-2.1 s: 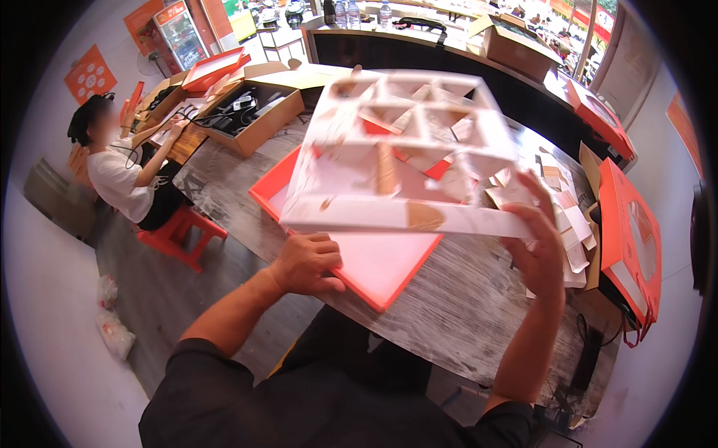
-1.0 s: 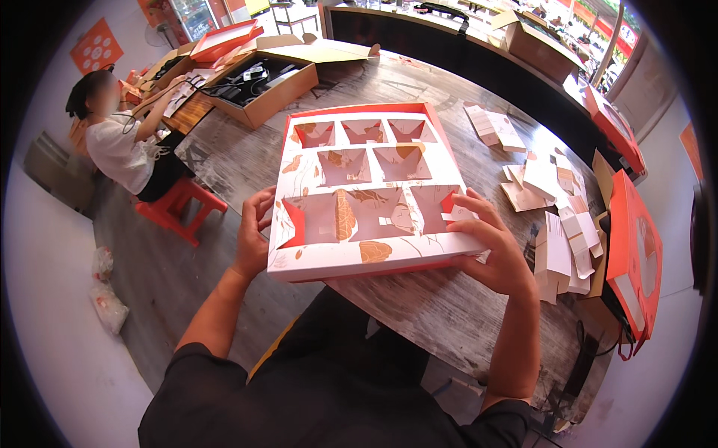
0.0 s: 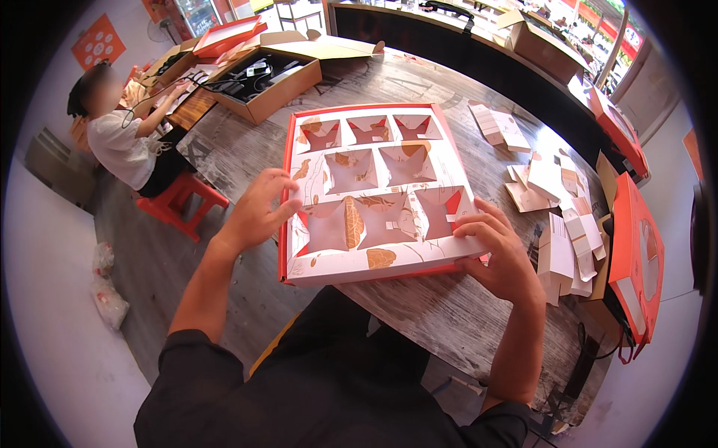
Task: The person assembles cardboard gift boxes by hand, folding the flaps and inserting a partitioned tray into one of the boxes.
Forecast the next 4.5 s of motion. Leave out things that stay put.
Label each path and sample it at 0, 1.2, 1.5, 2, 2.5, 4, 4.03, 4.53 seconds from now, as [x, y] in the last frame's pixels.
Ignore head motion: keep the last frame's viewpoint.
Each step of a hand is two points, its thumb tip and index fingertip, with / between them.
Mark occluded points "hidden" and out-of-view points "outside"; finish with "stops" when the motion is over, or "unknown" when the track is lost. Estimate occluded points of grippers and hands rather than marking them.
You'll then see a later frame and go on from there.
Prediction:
white partitioned cardboard tray: [377, 188] [370, 176] stops
open red gift box base: [377, 192] [371, 182] [375, 177] stops
left hand: [296, 201]/[293, 179] [360, 138]/[352, 112] [410, 134]/[399, 110] [426, 140]/[416, 113] [419, 149]/[415, 117] [312, 185]/[309, 150] [312, 183]/[309, 149] [364, 140]/[353, 108]
right hand: [463, 262]/[461, 237] [452, 248]/[453, 224] [450, 250]/[452, 226] [449, 251]/[447, 233] [448, 252]/[448, 239] [451, 263]/[451, 239] [451, 263]/[451, 238] [451, 258]/[452, 233]

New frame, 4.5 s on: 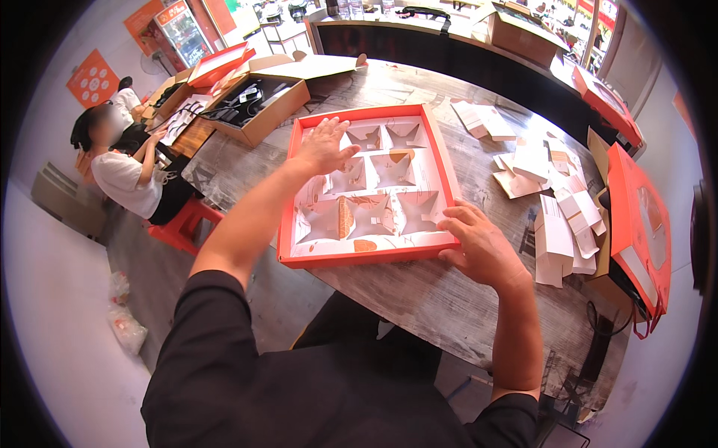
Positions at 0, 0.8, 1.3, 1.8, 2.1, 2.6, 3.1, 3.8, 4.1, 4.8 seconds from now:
white partitioned cardboard tray: [368, 183] [370, 185] [372, 182] [365, 185] [369, 183] [369, 184] [364, 185] [392, 181] stops
open red gift box base: [369, 184] [373, 186] [373, 182] [366, 185] [370, 183] [371, 184] [367, 184] [392, 182] stops
left hand: [357, 150]/[344, 122] [328, 145]/[292, 120] [324, 133]/[297, 122] [330, 164]/[296, 138] [303, 144]/[293, 139] [276, 205]/[278, 182] [297, 246]/[298, 219] [371, 264]/[379, 246] [379, 264]/[387, 245] [384, 257]/[390, 242]
right hand: [447, 252]/[445, 227] [448, 256]/[446, 230] [449, 264]/[445, 227] [449, 270]/[443, 232] [459, 253]/[453, 217] [494, 218]/[502, 169] [526, 208]/[538, 172] [585, 214]/[601, 195] [585, 215]/[600, 200] [578, 218]/[592, 201]

